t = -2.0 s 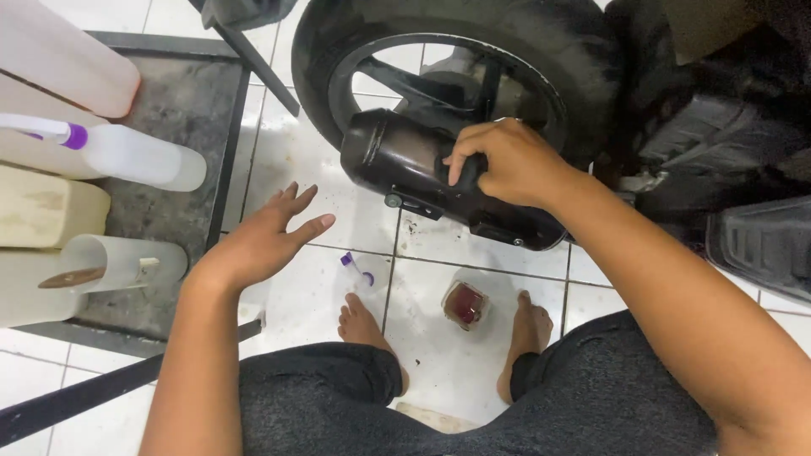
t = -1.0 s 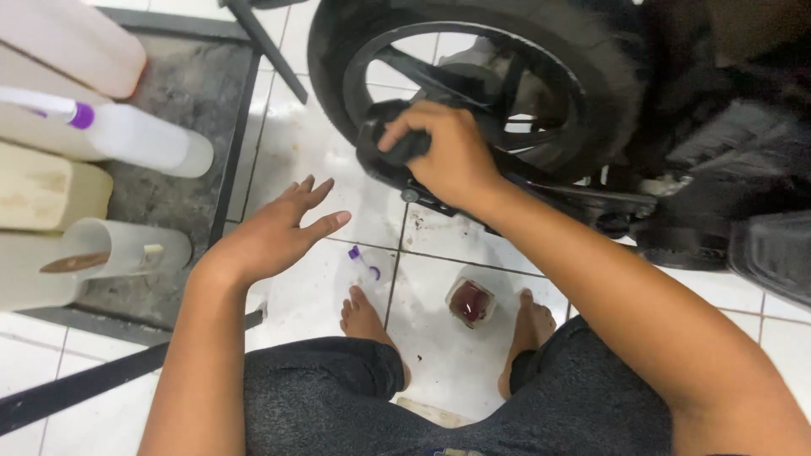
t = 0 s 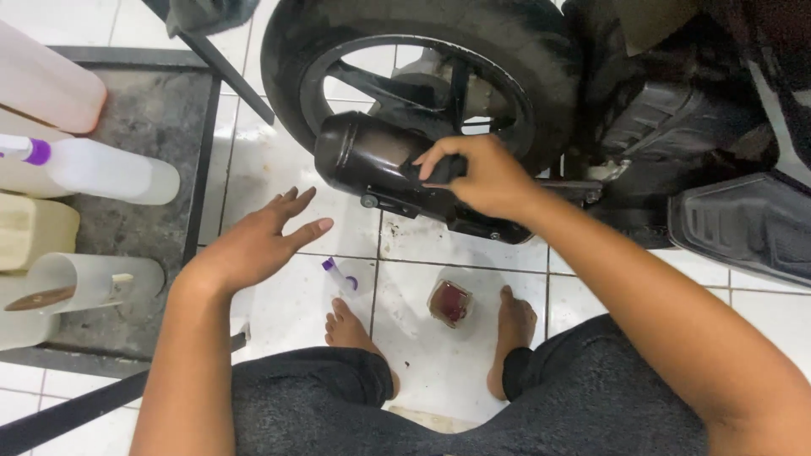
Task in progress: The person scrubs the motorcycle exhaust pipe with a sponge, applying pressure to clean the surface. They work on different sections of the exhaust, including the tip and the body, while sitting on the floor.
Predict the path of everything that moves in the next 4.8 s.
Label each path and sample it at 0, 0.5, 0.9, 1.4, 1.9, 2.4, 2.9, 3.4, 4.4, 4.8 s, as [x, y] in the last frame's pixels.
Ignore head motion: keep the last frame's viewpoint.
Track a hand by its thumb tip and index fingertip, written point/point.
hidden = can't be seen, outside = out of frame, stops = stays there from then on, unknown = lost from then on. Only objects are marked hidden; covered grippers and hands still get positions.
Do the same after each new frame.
round black sponge: [441, 168] [413, 171] [424, 160] [417, 151] [460, 191] [439, 166] [392, 136] [360, 147] [325, 104] [328, 121]
left hand: [333, 218]/[307, 195] [327, 216]/[302, 194] [318, 218]/[294, 197] [318, 221]/[297, 195] [344, 216]/[319, 191] [303, 230]/[284, 203] [303, 227]/[284, 200] [306, 224]/[290, 202] [318, 221]/[306, 196] [320, 215]/[308, 191]
right hand: [454, 186]/[426, 179] [437, 175]/[408, 182] [443, 168]/[408, 173] [442, 162]/[399, 164] [474, 192]/[450, 198] [459, 176]/[429, 184] [378, 156]/[371, 143] [379, 148]/[343, 148] [338, 108]/[329, 97] [354, 120]/[316, 122]

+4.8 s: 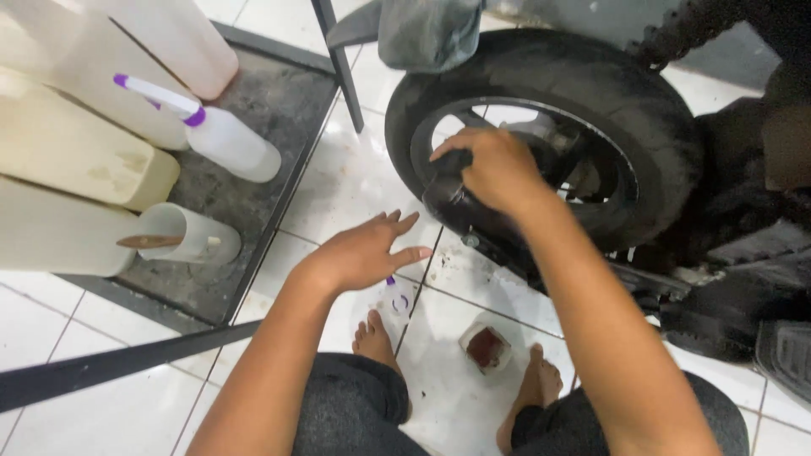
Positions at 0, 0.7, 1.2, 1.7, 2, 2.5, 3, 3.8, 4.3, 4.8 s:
round black sponge: [452, 162] [433, 187] [439, 207] [435, 221] [417, 188] [413, 202] [473, 216] [476, 217] [519, 237] [506, 238]
left hand: [430, 247]/[412, 218] [415, 254]/[398, 225] [417, 254]/[398, 226] [417, 256]/[397, 228] [408, 248]/[384, 221] [392, 229]/[362, 203] [398, 233]/[373, 210] [405, 237]/[381, 216] [425, 234]/[397, 212] [417, 229]/[394, 208]
right hand: [477, 169]/[440, 160] [454, 189]/[422, 181] [461, 209]/[430, 205] [448, 218]/[434, 222] [420, 200]/[410, 197] [425, 205]/[412, 198] [494, 222]/[457, 213] [490, 221]/[461, 210] [531, 243]/[506, 232] [518, 250]/[491, 237]

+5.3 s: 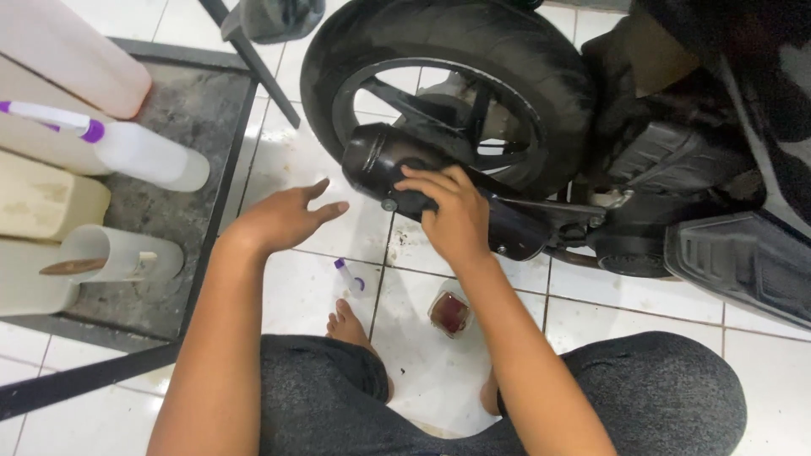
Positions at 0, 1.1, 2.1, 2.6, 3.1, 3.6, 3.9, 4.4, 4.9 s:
round black sponge: [414, 193] [451, 206] [490, 229] [479, 221] [494, 221] [510, 232] [502, 229] [522, 241] [530, 246]
left hand: [339, 205]/[321, 189] [350, 212]/[327, 196] [356, 215]/[333, 197] stops
right hand: [434, 204]/[400, 192] [459, 228]/[441, 201] [502, 238]/[477, 226] [488, 231]/[469, 216] [501, 231]/[483, 214] [516, 239]/[499, 227] [508, 232]/[492, 223] [526, 248]/[517, 229] [532, 253]/[529, 236]

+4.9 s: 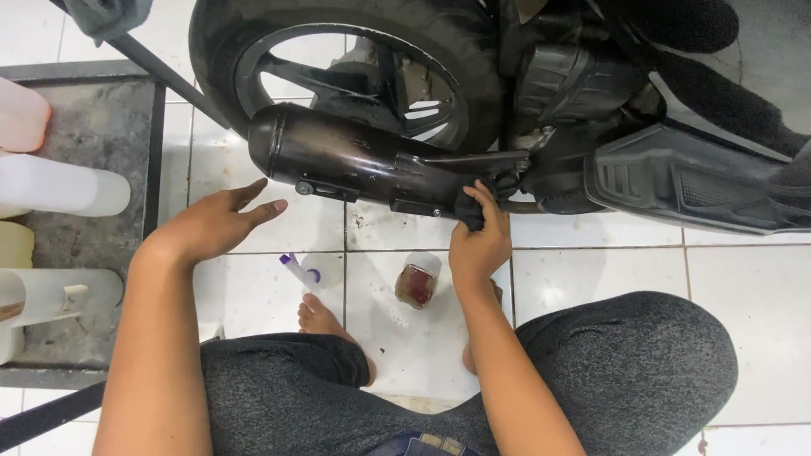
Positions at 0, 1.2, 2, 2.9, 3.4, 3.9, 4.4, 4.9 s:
round black sponge: [469, 205] [473, 205] [449, 198] [422, 192] [369, 164] [306, 153] [308, 169] [283, 194]
left hand: [280, 204]/[259, 189] [283, 200]/[258, 187] [277, 202]/[257, 186] [255, 217]/[236, 202] [246, 214]/[229, 201] [248, 215]/[233, 199] [240, 216]/[232, 198] [223, 214]/[210, 198]
right hand: [474, 212]/[465, 195] [474, 200]/[467, 190] [452, 198]/[431, 192] [437, 195]/[405, 187] [393, 174]/[350, 164] [325, 147]/[284, 156] [338, 157]/[295, 176] [286, 178]/[290, 192]

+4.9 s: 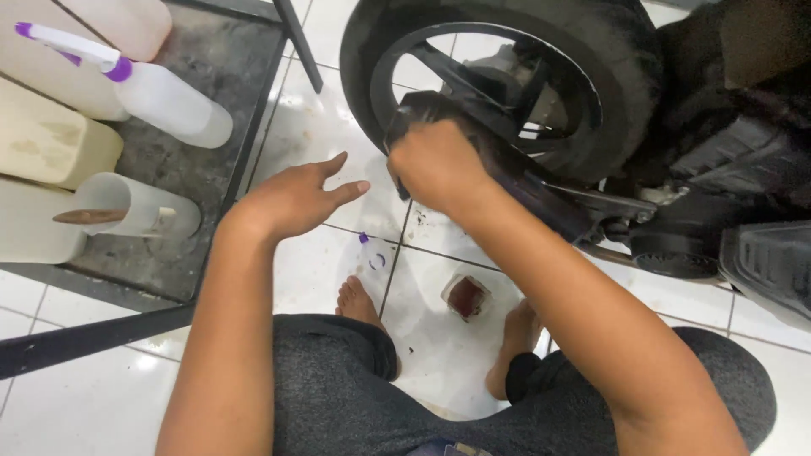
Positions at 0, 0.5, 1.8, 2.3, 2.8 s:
round black sponge: [400, 177] [369, 167] [399, 163] [399, 167] [382, 195]
right hand: [409, 163]/[408, 177] [387, 164]/[379, 163] [407, 187]/[403, 196] [406, 187]/[403, 198] [408, 216]/[370, 186]

